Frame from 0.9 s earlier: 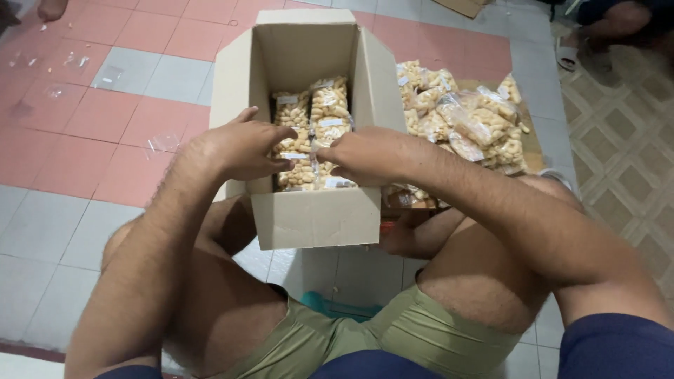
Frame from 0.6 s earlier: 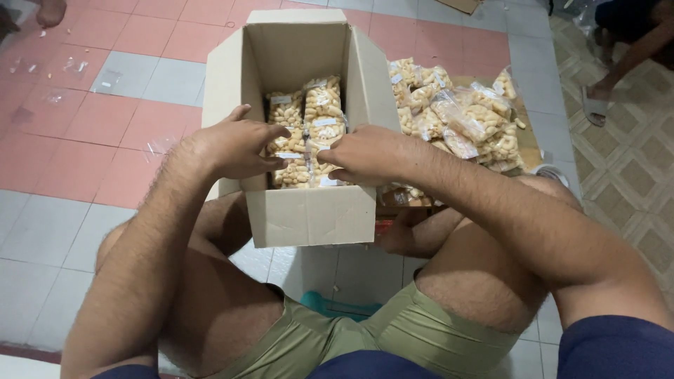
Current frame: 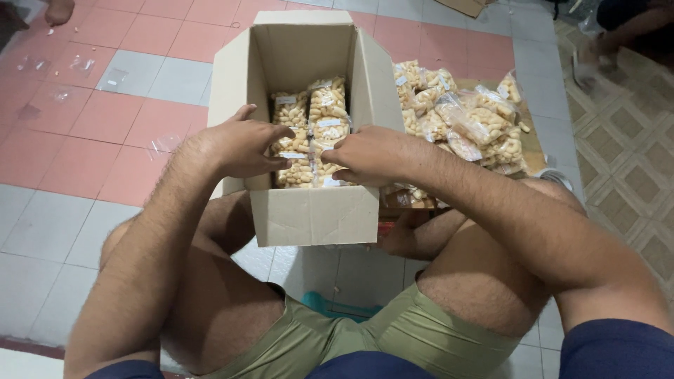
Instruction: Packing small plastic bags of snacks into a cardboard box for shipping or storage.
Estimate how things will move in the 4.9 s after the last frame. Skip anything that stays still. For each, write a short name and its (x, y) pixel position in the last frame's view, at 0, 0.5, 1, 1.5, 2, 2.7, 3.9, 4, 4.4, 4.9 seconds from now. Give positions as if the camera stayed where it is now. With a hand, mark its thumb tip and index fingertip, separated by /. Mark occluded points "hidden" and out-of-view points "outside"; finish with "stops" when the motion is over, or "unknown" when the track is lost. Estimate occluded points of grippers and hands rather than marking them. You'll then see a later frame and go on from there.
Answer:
clear zip bag of puffed snacks: (472, 121) (472, 121) (472, 121) (469, 118) (439, 106) (320, 68) (315, 72) stops
left hand: (288, 165)/(289, 138) (286, 153)/(289, 129) (285, 151)/(287, 120) (287, 151)/(285, 127) (316, 138)/(314, 114) (320, 80)/(313, 58) (315, 88)/(306, 64) (313, 87)/(306, 63) (311, 87)/(304, 68) (303, 76)/(291, 62)
right hand: (336, 177)/(335, 166) (359, 110)/(354, 110) (468, 81)/(466, 76) (476, 136)/(494, 133) (464, 80)/(472, 76) (348, 41)/outside (334, 87)/(332, 93) (334, 86)/(330, 92) (344, 67)/(324, 70) (346, 62)/(331, 71)

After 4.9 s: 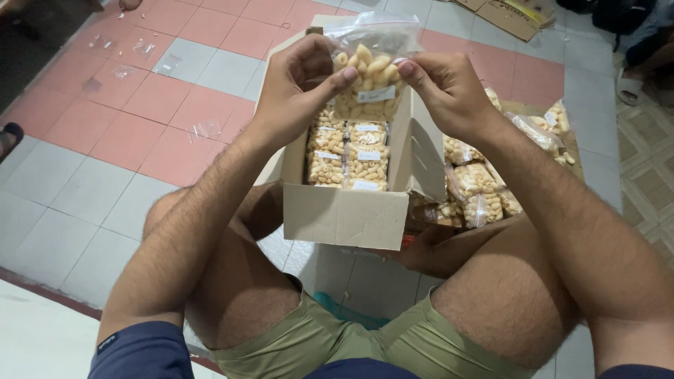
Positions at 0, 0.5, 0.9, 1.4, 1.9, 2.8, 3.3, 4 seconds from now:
clear zip bag of puffed snacks: (371, 69) (376, 69) (374, 74) (378, 76) (387, 88) (383, 83) (382, 79) (380, 77)
left hand: (357, 74)/(347, 60) (350, 64)/(345, 60) (350, 62)/(347, 52) (362, 71)/(361, 67) (375, 90)/(370, 68) (361, 82)/(355, 74) (354, 71)/(346, 73) (362, 73)/(359, 54)
right hand: (399, 66)/(382, 74) (401, 61)/(385, 62) (392, 70)/(378, 66) (395, 64)/(379, 60) (385, 76)/(378, 56) (398, 76)/(390, 68) (410, 67)/(391, 69) (383, 103)/(383, 53)

